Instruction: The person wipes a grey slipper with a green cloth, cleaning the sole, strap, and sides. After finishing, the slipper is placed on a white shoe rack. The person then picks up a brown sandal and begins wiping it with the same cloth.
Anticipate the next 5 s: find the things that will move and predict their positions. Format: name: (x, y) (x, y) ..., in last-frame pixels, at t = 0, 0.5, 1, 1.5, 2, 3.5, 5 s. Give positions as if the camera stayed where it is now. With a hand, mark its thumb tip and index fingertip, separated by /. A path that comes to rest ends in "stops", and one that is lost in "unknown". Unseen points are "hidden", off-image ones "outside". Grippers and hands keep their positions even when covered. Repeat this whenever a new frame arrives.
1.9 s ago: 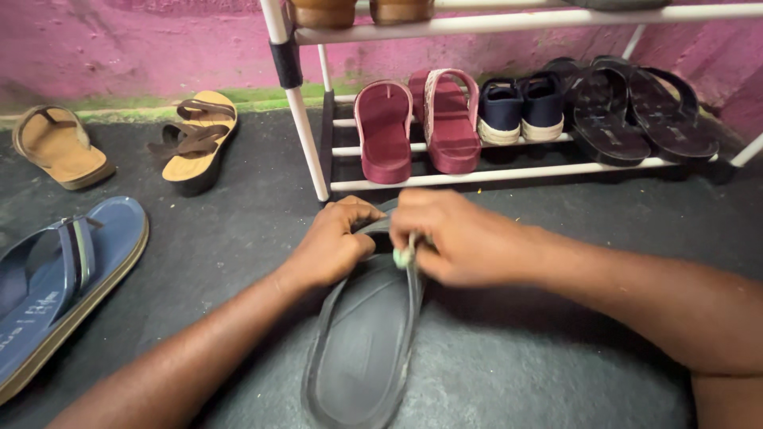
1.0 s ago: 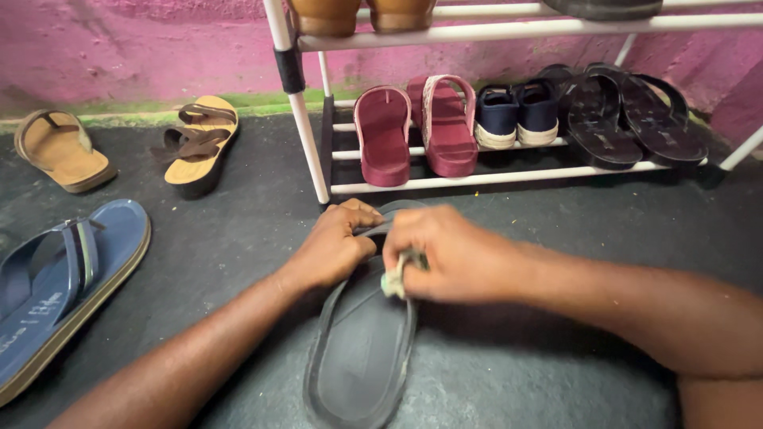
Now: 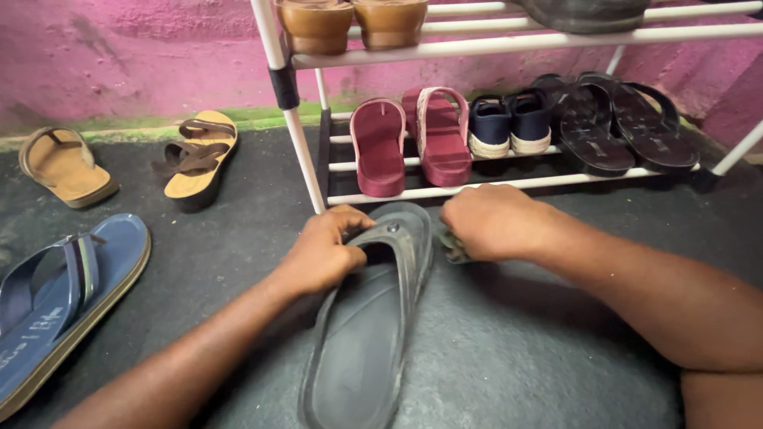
grey slipper: (370, 319) (409, 282) (574, 56) outside outside (452, 30) (452, 30)
green cloth: (453, 244) (486, 270) (486, 270) (486, 270) (486, 270) hidden (450, 288)
tan sandal with brown cross straps: (199, 158) (199, 158) (199, 158) (199, 158) (199, 158) (199, 158) (262, 301)
left hand: (357, 256)/(370, 231) (332, 241)/(337, 162) outside (546, 118)/(585, 34) (532, 50)/outside (290, 234)/(257, 160) (242, 320)/(208, 282)
right hand: (461, 240)/(462, 233) (506, 322)/(480, 257) (617, 147)/(552, 105) outside/(557, 27) (597, 6)/(571, 0) (300, 238)/(279, 166) (469, 307)/(444, 277)

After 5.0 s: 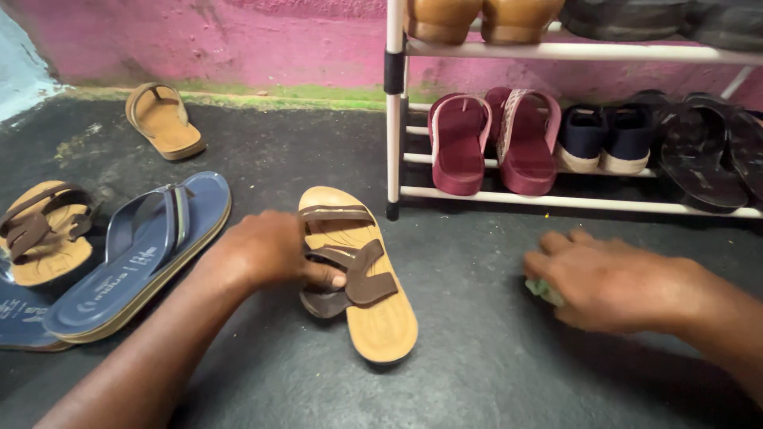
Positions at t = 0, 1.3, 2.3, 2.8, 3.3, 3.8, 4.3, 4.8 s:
green cloth: (544, 290) (513, 259) (484, 239) (503, 222) (518, 209) (531, 197) (540, 270) (515, 300)
tan sandal with brown cross straps: (356, 272) (412, 317) (422, 302) (426, 299) (459, 270) (475, 269) (472, 270) (468, 274)
left hand: (336, 287)/(304, 246) (397, 261)/(406, 248) (399, 257)/(405, 243) (398, 254)/(409, 243) (447, 330)/(421, 231) (427, 327)/(439, 233) (416, 320)/(434, 252) (412, 322)/(431, 258)
right hand: (565, 313)/(536, 277) (487, 289)/(484, 254) (490, 286)/(463, 257) (469, 317)/(453, 301) (493, 277)/(488, 271) (540, 208)/(528, 196) (542, 282)/(525, 274) (516, 298)/(499, 298)

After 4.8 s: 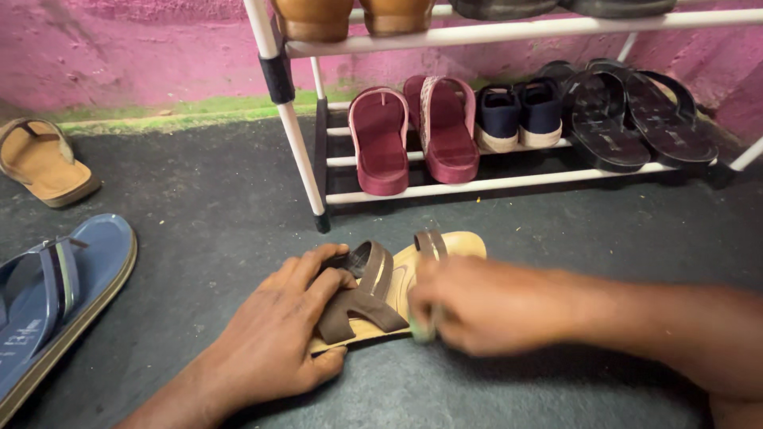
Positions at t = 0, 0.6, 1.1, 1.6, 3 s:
green cloth: (423, 324) (426, 333) (417, 256) (417, 222) (363, 292)
tan sandal with brown cross straps: (384, 292) (389, 280) (388, 286) (390, 284) (392, 257)
left hand: (336, 352)/(349, 277) (337, 339)/(363, 293) (344, 332)/(364, 296) (339, 330)/(361, 295) (356, 324)/(354, 277)
right hand: (442, 306)/(426, 308) (444, 321)/(428, 322) (435, 265)/(421, 261) (435, 230)/(420, 224) (397, 316)/(368, 301)

